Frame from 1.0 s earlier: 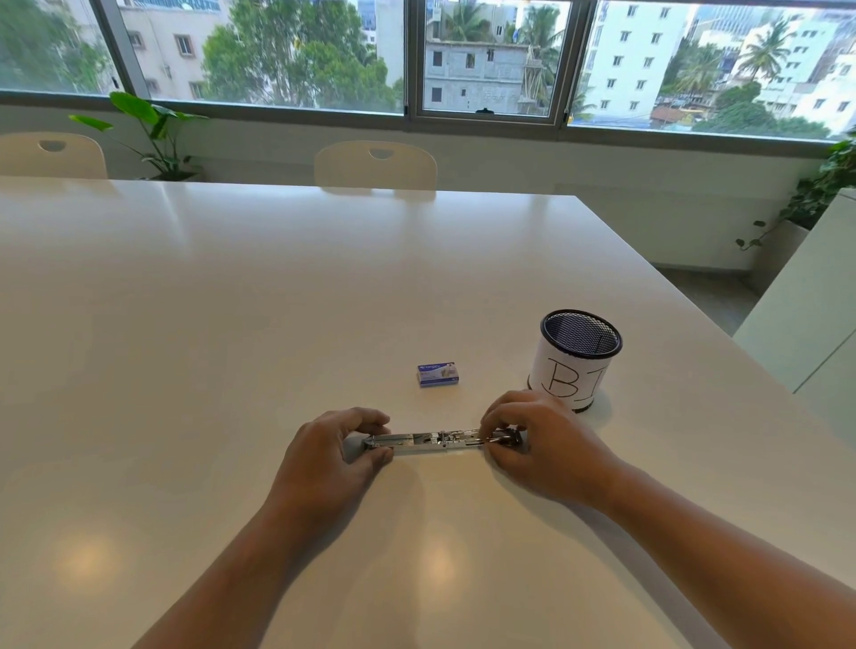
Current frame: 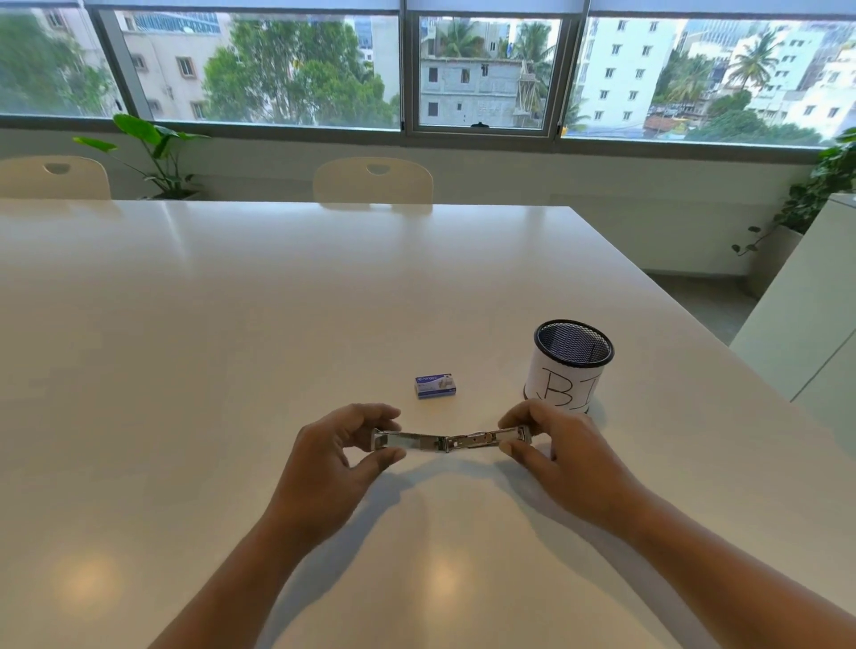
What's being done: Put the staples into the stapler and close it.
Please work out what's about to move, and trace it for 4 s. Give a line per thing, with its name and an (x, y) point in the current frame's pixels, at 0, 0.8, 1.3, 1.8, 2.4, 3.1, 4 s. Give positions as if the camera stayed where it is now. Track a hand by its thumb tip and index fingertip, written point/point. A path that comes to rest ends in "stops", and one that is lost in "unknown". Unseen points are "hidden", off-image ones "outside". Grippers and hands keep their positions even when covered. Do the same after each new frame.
small silver metal stapler: (449, 442) (491, 469) (492, 480) (491, 477) (482, 451) (464, 422) (463, 429)
left hand: (403, 452)/(402, 412) (474, 478)/(449, 418) (482, 505)/(460, 448) (481, 496)/(459, 463) (456, 482)/(442, 426) (445, 438)/(430, 394) (444, 445)/(429, 402)
right hand: (501, 443)/(499, 433) (470, 501)/(459, 415) (481, 498)/(463, 451) (481, 490)/(460, 453) (503, 464)/(500, 427) (484, 430)/(485, 412) (483, 436)/(485, 421)

